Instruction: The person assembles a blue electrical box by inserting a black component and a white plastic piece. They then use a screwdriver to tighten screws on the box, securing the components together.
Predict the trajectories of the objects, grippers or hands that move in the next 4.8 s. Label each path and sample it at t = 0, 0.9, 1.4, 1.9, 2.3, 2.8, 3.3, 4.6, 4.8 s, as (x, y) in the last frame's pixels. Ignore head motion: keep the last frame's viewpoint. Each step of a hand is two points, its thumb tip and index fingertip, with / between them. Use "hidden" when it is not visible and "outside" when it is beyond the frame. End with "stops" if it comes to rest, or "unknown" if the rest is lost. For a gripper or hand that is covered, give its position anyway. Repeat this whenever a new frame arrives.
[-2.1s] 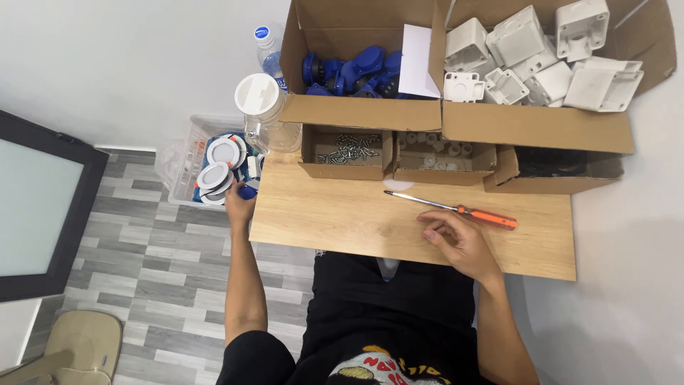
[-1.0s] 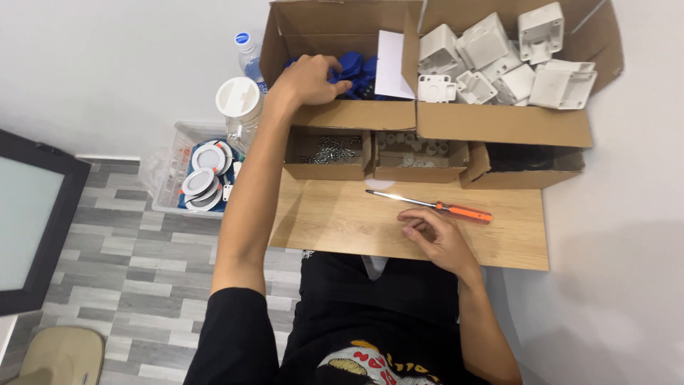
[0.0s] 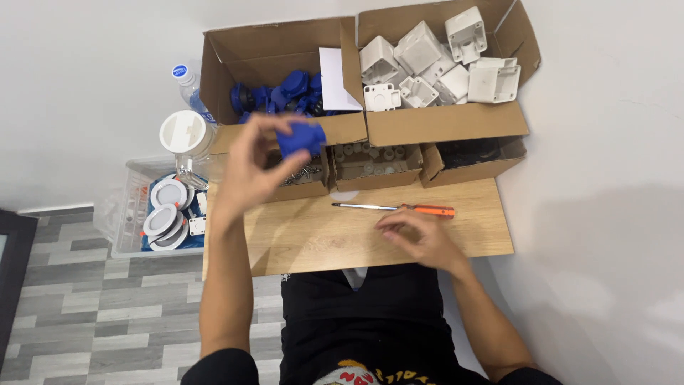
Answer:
blue socket with black core: (301, 138) (362, 233) (359, 229) (363, 230) (364, 238) (366, 237) (364, 232) stops
black square gasket: hidden hidden hidden hidden (466, 163) (399, 224) (376, 238) (365, 229) (365, 229)
left hand: (314, 158)/(292, 133) (372, 252)/(360, 224) (366, 244)/(349, 243) (371, 248)/(356, 250) (383, 264)/(353, 238) (381, 258)/(355, 237) (366, 255)/(362, 242) (355, 237)/(359, 237) (354, 235)/(360, 235)
right hand: (384, 236)/(378, 225) (450, 145)/(467, 160) (453, 142)/(470, 144) (478, 154)/(471, 148) (470, 162)/(472, 162) (408, 226)/(414, 208) (389, 235)/(397, 222) (377, 237)/(376, 234) (377, 238)/(376, 235)

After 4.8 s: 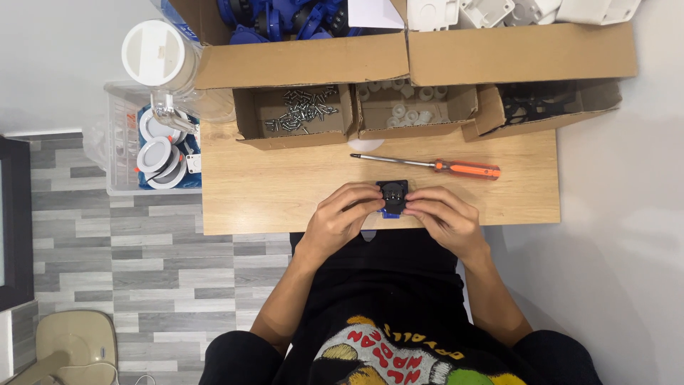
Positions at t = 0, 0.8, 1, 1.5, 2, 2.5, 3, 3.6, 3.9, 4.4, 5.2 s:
blue socket with black core: (392, 199) (393, 199) (392, 199) (392, 198) (391, 197) (394, 198) (393, 199) (393, 199) (391, 199) (393, 202) (375, 201)
black square gasket: (392, 197) (393, 196) (392, 194) (392, 194) (391, 194) (394, 194) (393, 196) (393, 199) (391, 199) (393, 204) (375, 201)
white plastic housing: (597, 9) (597, 9) (597, 9) (597, 9) (597, 9) (597, 9) (597, 9) hidden hidden hidden outside
left hand: (378, 202)/(386, 204) (381, 204)/(386, 206) (381, 204)/(385, 208) (383, 205)/(386, 206) (386, 211)/(382, 194) (389, 212)/(388, 202) (383, 208)/(384, 209) (380, 213)/(381, 214) (393, 228)/(375, 191) (396, 219)/(387, 185) (383, 219)/(362, 184)
right hand: (405, 206)/(405, 203) (406, 205)/(405, 203) (405, 203)/(404, 201) (402, 202)/(403, 198) (404, 200)/(403, 198) (403, 200)/(403, 198) (406, 205)/(404, 203) (408, 206)/(400, 205) (419, 192)/(414, 180) (410, 190)/(404, 183) (578, 22)/outside

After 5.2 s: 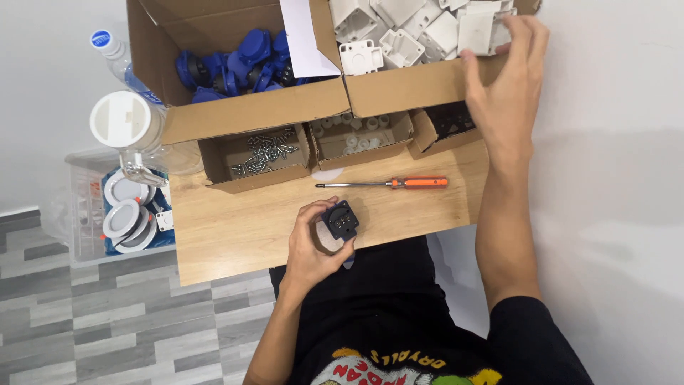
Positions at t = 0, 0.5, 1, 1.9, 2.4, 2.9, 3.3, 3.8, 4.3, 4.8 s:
blue socket with black core: (341, 220) (334, 221) (310, 219) (353, 237) stops
black square gasket: (341, 220) (335, 219) (312, 218) hidden hidden hidden hidden hidden hidden hidden
white plastic housing: (486, 29) (500, 30) (383, 211) (358, 238) (359, 237) (359, 241) (358, 235) (359, 239) stops
left hand: (353, 237)/(327, 207) (349, 239)/(318, 207) (326, 240)/(300, 202) (365, 255)/(355, 224) (366, 254)/(361, 224) (370, 257)/(363, 224) (365, 250)/(361, 226) (368, 254)/(363, 226) (355, 258)/(366, 229) (360, 254)/(359, 231)
right hand: (469, 54)/(497, 20) (488, 56)/(494, 59) (383, 235)/(393, 223) (365, 257)/(367, 213) (367, 258)/(366, 213) (367, 255)/(365, 210) (364, 262)/(362, 211) (349, 174)/(339, 154) (313, 133)/(360, 157) (329, 128)/(348, 134)

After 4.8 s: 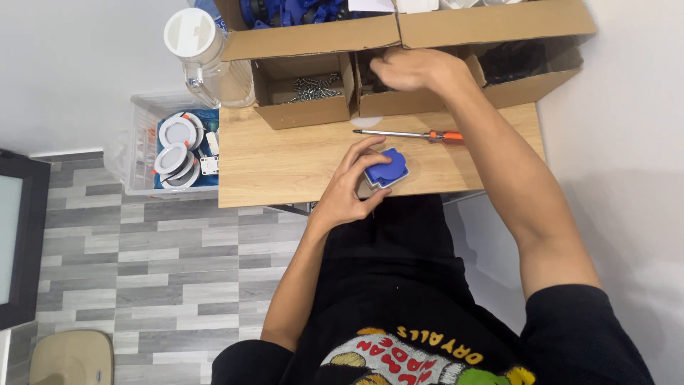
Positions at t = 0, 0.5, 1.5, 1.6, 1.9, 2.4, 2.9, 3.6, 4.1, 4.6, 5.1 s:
blue socket with black core: (387, 168) (386, 167) (388, 151) (387, 153) (385, 169) (381, 176) (382, 173) (378, 166) (380, 169) (379, 177) (398, 196)
white plastic housing: (386, 173) (387, 173) (386, 175) (386, 175) (385, 175) (379, 182) (382, 177) (378, 169) (380, 171) (381, 175) (399, 178)
small white threaded plug: hidden hidden (393, 99) (415, 137) (427, 183) (422, 187) (420, 181) (406, 180) (406, 179) (405, 182) hidden
left hand: (388, 187)/(390, 161) (385, 181)/(400, 162) (402, 168)/(401, 158) (402, 172)/(404, 148) (384, 196)/(396, 156) (391, 200)/(383, 165) (396, 198)/(397, 171) (389, 192)/(384, 158) (390, 191)/(387, 161) (390, 196)/(386, 171) (401, 199)/(407, 200)
right hand: (374, 59)/(391, 76) (385, 84)/(383, 80) (393, 109)/(382, 95) (415, 148)/(407, 128) (427, 194)/(434, 174) (423, 195)/(428, 180) (424, 190)/(426, 177) (407, 188)/(413, 174) (406, 185)/(409, 171) (407, 183)/(408, 173) (421, 181)/(415, 181)

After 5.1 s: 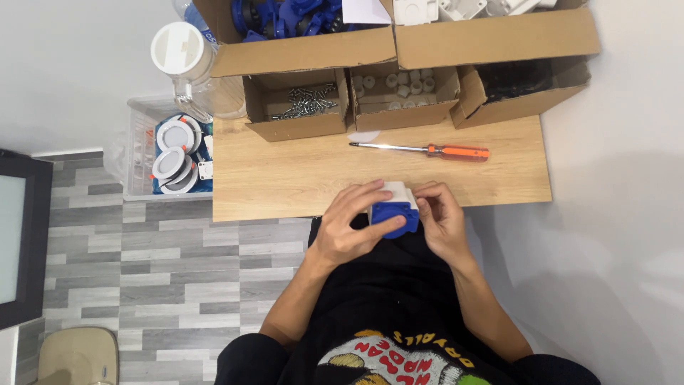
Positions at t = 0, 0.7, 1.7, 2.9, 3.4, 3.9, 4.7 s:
blue socket with black core: (394, 218) (401, 236) (387, 185) (382, 189) stops
white plastic housing: (395, 199) (406, 217) (385, 187) (380, 192) stops
orange-handled screwdriver: (425, 150) (425, 150) (427, 149) (352, 109) (329, 106) (313, 103) (378, 116)
left hand: (398, 219)/(404, 222) (404, 243)/(406, 239) (399, 201)/(392, 172) unknown
right hand: (420, 196)/(414, 195) (429, 237)/(424, 215) (450, 161)/(453, 140) (377, 126)/(391, 111) (344, 118)/(353, 105) (327, 116)/(332, 103) (415, 134)/(433, 121)

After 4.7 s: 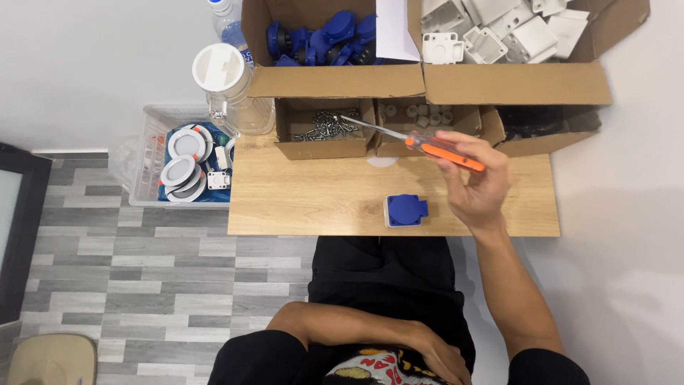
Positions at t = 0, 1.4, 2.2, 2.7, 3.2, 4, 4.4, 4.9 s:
orange-handled screwdriver: (409, 140) (478, 245) (498, 252) (514, 221) (487, 201) (476, 205) (480, 221) (475, 202)
small metal screw: (337, 117) (364, 238) (397, 269) (433, 243) (430, 226) stops
left hand: outside (371, 241)/(370, 235) (396, 248)/(396, 233) (404, 229)/(420, 208) (404, 234)/(418, 208) (408, 235)/(419, 208) (402, 230)/(418, 207) (400, 234)/(416, 209)
right hand: (443, 160)/(463, 149) (541, 247)/(552, 235) (554, 237)/(593, 209) (564, 192)/(602, 154) (520, 170)/(546, 132) (434, 190)/(505, 130) (502, 205)/(505, 147) (442, 181)/(492, 130)

